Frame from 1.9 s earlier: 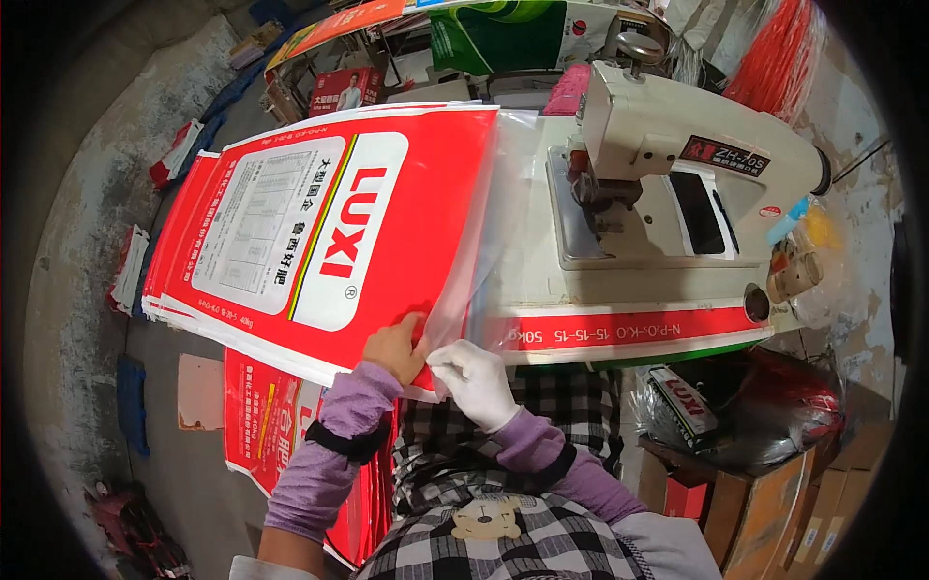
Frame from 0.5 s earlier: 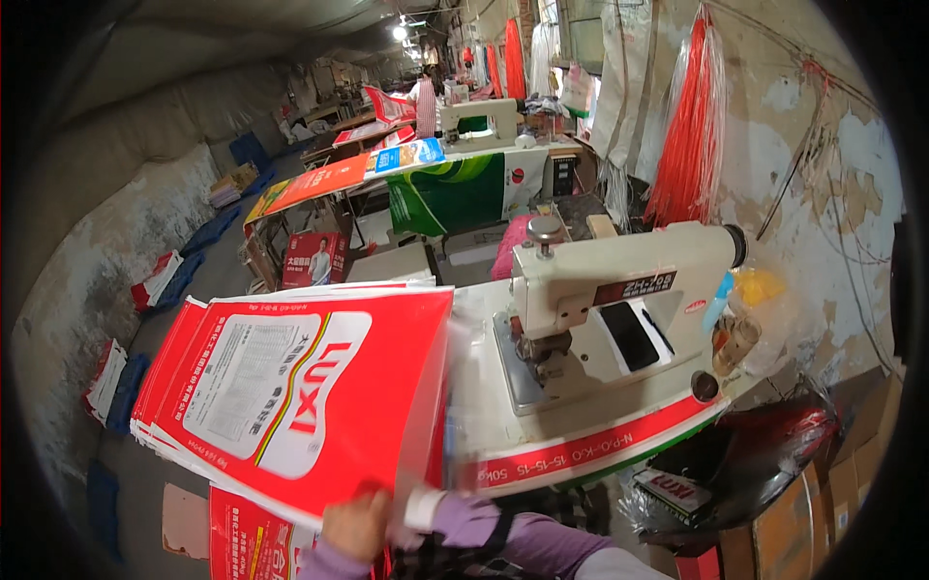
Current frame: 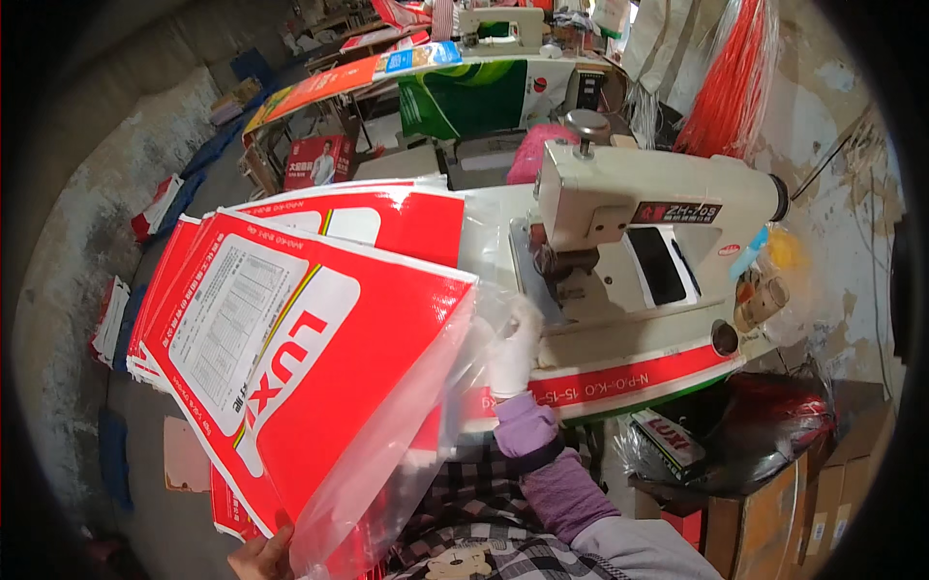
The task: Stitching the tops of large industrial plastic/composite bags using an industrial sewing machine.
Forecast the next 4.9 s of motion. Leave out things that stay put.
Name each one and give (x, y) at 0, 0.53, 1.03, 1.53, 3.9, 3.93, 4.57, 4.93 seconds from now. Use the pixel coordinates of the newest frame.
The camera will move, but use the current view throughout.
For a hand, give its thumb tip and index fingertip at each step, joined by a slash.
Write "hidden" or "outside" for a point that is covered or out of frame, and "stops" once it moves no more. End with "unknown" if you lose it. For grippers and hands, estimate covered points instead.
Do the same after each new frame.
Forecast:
red LUXI bag with clear liner: (305, 370) (300, 353) (290, 348) (307, 311) (441, 320) (436, 318) (460, 249) (426, 280)
left hand: (277, 544)/(284, 529) (270, 529)/(268, 527) (294, 556)/(299, 534) (244, 185)/(245, 173) (504, 495)/(496, 482) (506, 503)/(492, 490) (535, 420)/(526, 402) (505, 484)/(500, 476)
right hand: (483, 321)/(516, 295) (482, 316)/(489, 314) (475, 312)/(474, 296) (445, 402)/(418, 393) (518, 419)/(537, 381) (511, 419)/(534, 380) (530, 337)/(542, 308) (526, 372)/(544, 337)

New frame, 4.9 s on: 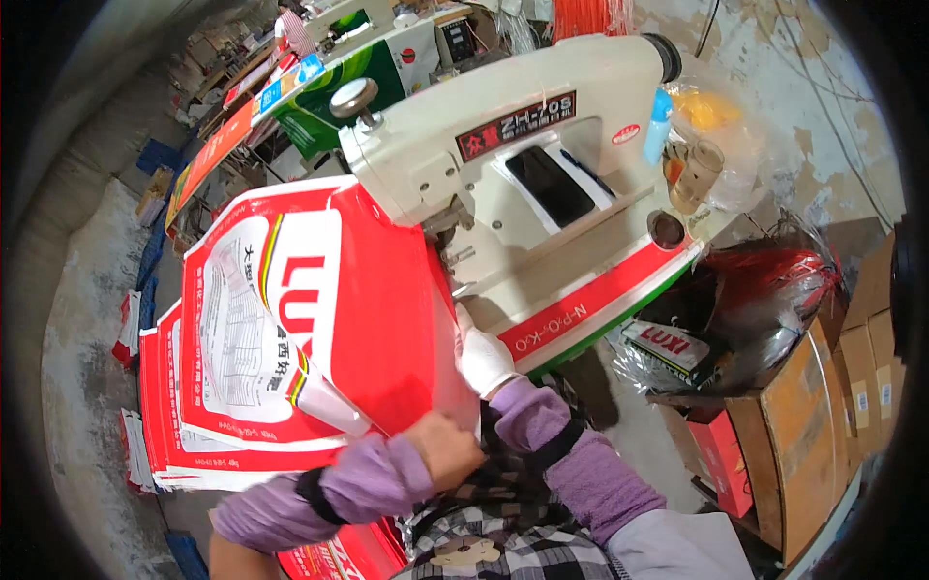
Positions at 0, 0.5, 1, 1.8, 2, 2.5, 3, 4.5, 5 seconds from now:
red LUXI bag with clear liner: (319, 304) (325, 293) (327, 241) (256, 347) (270, 354) (277, 323) (320, 326) (278, 568) (303, 547)
left hand: (463, 469)/(455, 462) (457, 456)/(438, 437) (414, 424)/(421, 396) (166, 422)/(169, 395) (538, 426)/(557, 393) (441, 296)/(441, 268) (477, 486)/(504, 460) outside outside
right hand: (460, 348)/(468, 306) (472, 399)/(474, 340) (450, 301)/(453, 279) (437, 441)/(422, 435) (445, 457)/(440, 452) (459, 453)/(470, 455) (501, 433)/(505, 438) (361, 491)/(334, 479) (384, 465)/(379, 454)

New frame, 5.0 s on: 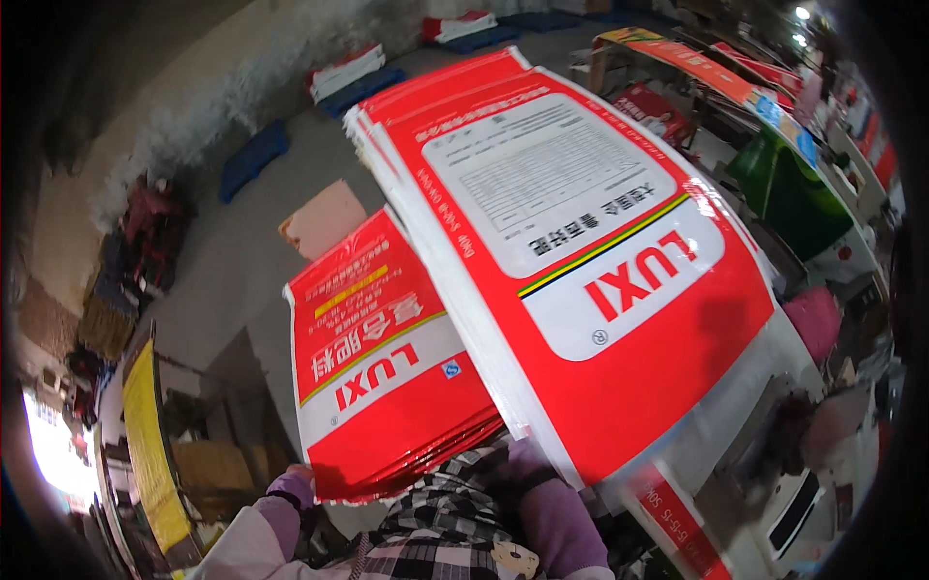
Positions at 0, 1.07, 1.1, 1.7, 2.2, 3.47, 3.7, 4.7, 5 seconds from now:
red LUXI bag with clear liner: (374, 355) (473, 389) stops
red LUXI bag with clear liner: (573, 239) (573, 239) (573, 239) (598, 227) (602, 238) (595, 235) (598, 258) (513, 279) (453, 268)
left hand: (297, 474)/(293, 464) (641, 461)/(638, 445) (640, 464)/(639, 447) (648, 430)/(652, 433) (652, 466)/(648, 461) (622, 438)/(613, 433) (562, 478)/(563, 475) (347, 423)/(351, 415) (556, 38)/(558, 29)
right hand: (518, 417)/(526, 405) (703, 468)/(704, 465) (702, 471)/(704, 467) (663, 447)/(639, 453) (681, 451)/(661, 453) (615, 466)/(611, 457) (539, 409)/(540, 396) (730, 424)/(736, 408) (552, 537)/(563, 496)

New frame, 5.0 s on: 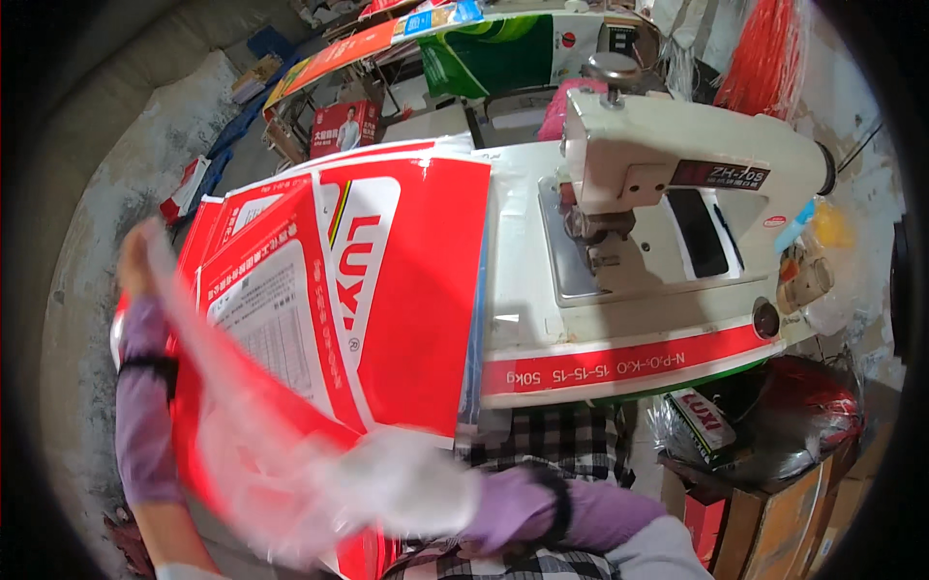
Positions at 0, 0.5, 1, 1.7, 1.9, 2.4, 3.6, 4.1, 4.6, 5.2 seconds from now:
red LUXI bag with clear liner: (276, 391) (466, 345) (432, 247) (425, 301) (440, 302) (454, 317) (443, 293) (470, 225) (425, 259) (348, 240)
left hand: (161, 237)/(164, 221) (532, 231)/(549, 233) (524, 318)/(525, 272) (538, 435)/(546, 412) (519, 432)/(525, 421) (505, 338)/(527, 308) (547, 482)/(550, 468) (484, 373)/(500, 361) (270, 219)/(283, 177) (141, 258)/(155, 249)
right hand: (349, 492)/(323, 464) (607, 460)/(603, 441) (568, 382)/(567, 351) (545, 370)/(546, 340) (554, 385)/(554, 353) (533, 425)/(570, 370) (582, 363)/(574, 366) (553, 311)/(578, 272) (563, 319)/(583, 279) (531, 410)/(522, 393)

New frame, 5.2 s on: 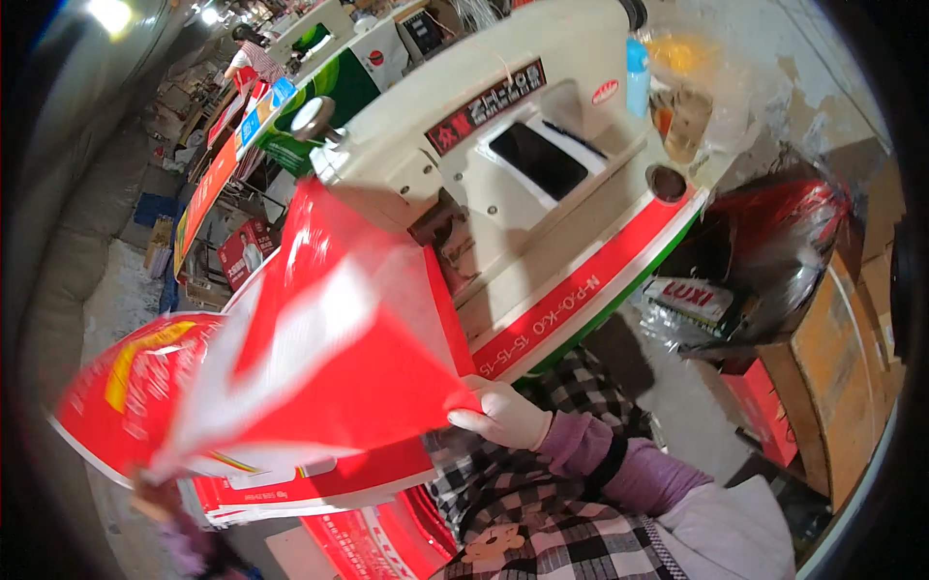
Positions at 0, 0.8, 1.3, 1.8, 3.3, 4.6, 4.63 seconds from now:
red LUXI bag with clear liner: (276, 355) (276, 336) (311, 492) (362, 573) (310, 569) stops
red LUXI bag with clear liner: (305, 476) (305, 476) (305, 476) (305, 476) (256, 415) (264, 422) (265, 421)
left hand: (149, 454)/(154, 442) (267, 441)/(268, 440) outside outside (391, 409)/(389, 408) (408, 426)/(385, 408) (407, 424)/(384, 407)
right hand: (455, 415)/(446, 404) (397, 403)/(414, 395) (385, 387)/(364, 352) (404, 467)/(408, 464) (402, 408)/(411, 409) (387, 452)/(384, 444) (388, 453)/(385, 446)

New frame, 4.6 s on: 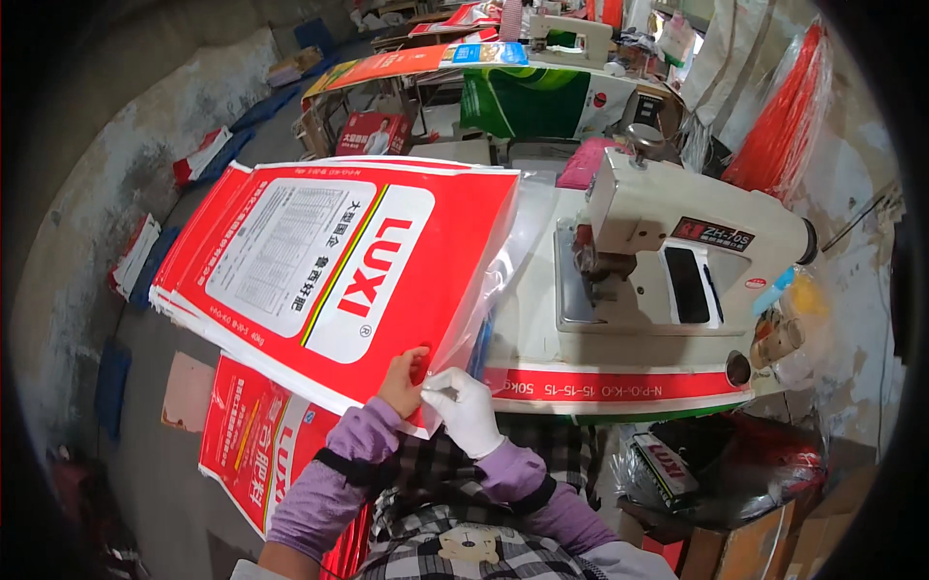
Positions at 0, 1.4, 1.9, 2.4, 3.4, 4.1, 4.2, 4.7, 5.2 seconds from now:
red LUXI bag with clear liner: (337, 273) (344, 274) (339, 300) (328, 299) (397, 304) (447, 351) (451, 351) (463, 320) (416, 262)
left hand: (435, 382)/(427, 353) (367, 440)/(362, 421) (282, 481)/(295, 463) (269, 455)/(268, 456) (397, 161)/(405, 149) (537, 258)/(550, 261) (543, 260)/(558, 264) (537, 322)/(533, 309) (480, 427)/(480, 434)
right hand: (427, 395)/(430, 387) (393, 406)/(403, 400) (505, 319)/(516, 311) (523, 318)/(512, 313) (525, 414)/(532, 389) (570, 487)/(569, 477) (569, 477)/(569, 467) (564, 459)/(566, 435) (497, 358)/(495, 339)

